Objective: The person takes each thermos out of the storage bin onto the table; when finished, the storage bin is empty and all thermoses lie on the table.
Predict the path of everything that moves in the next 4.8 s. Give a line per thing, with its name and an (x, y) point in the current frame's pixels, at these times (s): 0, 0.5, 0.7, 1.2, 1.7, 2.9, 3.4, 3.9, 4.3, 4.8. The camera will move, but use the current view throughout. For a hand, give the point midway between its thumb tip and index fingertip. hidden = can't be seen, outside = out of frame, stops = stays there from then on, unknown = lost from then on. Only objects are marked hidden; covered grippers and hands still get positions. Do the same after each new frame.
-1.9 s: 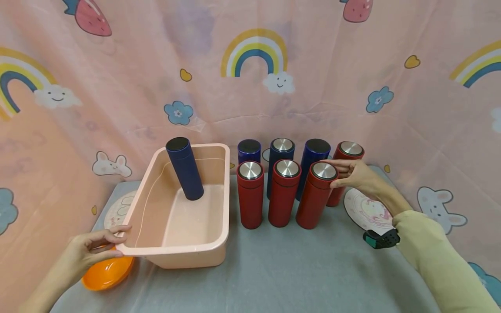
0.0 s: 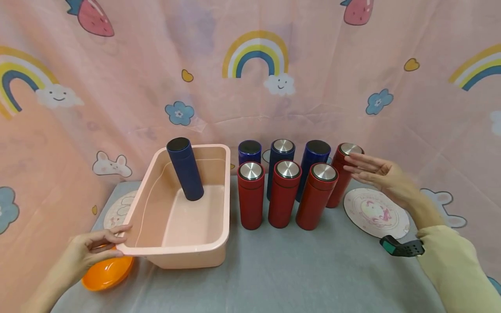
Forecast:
right hand: (359, 165) (353, 171) (340, 173) (301, 165) (244, 154) (190, 138) (191, 142) (190, 146) (187, 149) (187, 151)

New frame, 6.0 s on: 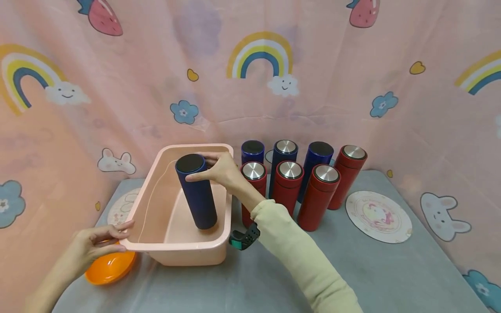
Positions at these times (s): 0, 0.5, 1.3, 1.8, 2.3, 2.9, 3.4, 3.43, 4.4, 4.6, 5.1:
dark blue thermos with black top: (198, 191) (204, 204) (205, 209) (202, 210) (203, 197) (201, 186) (227, 181) (229, 181) (267, 205) (271, 212) (283, 218)
right hand: (199, 166) (206, 179) (210, 188) (205, 186) (206, 165) (204, 145) (232, 140) (234, 141) (277, 174) (281, 186) (295, 194)

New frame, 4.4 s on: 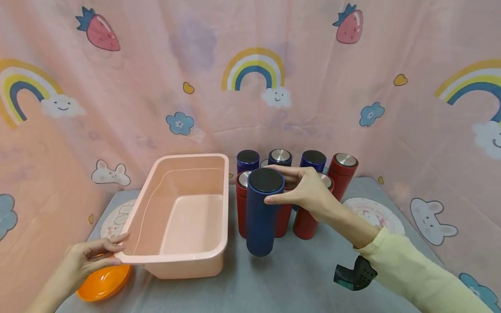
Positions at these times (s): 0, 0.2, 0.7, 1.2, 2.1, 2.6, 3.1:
dark blue thermos with black top: (263, 212) (267, 219) (279, 225) (296, 223) (322, 224) (341, 222) (346, 213)
right hand: (272, 181) (276, 192) (290, 201) (309, 201) (337, 203) (357, 200) (362, 193)

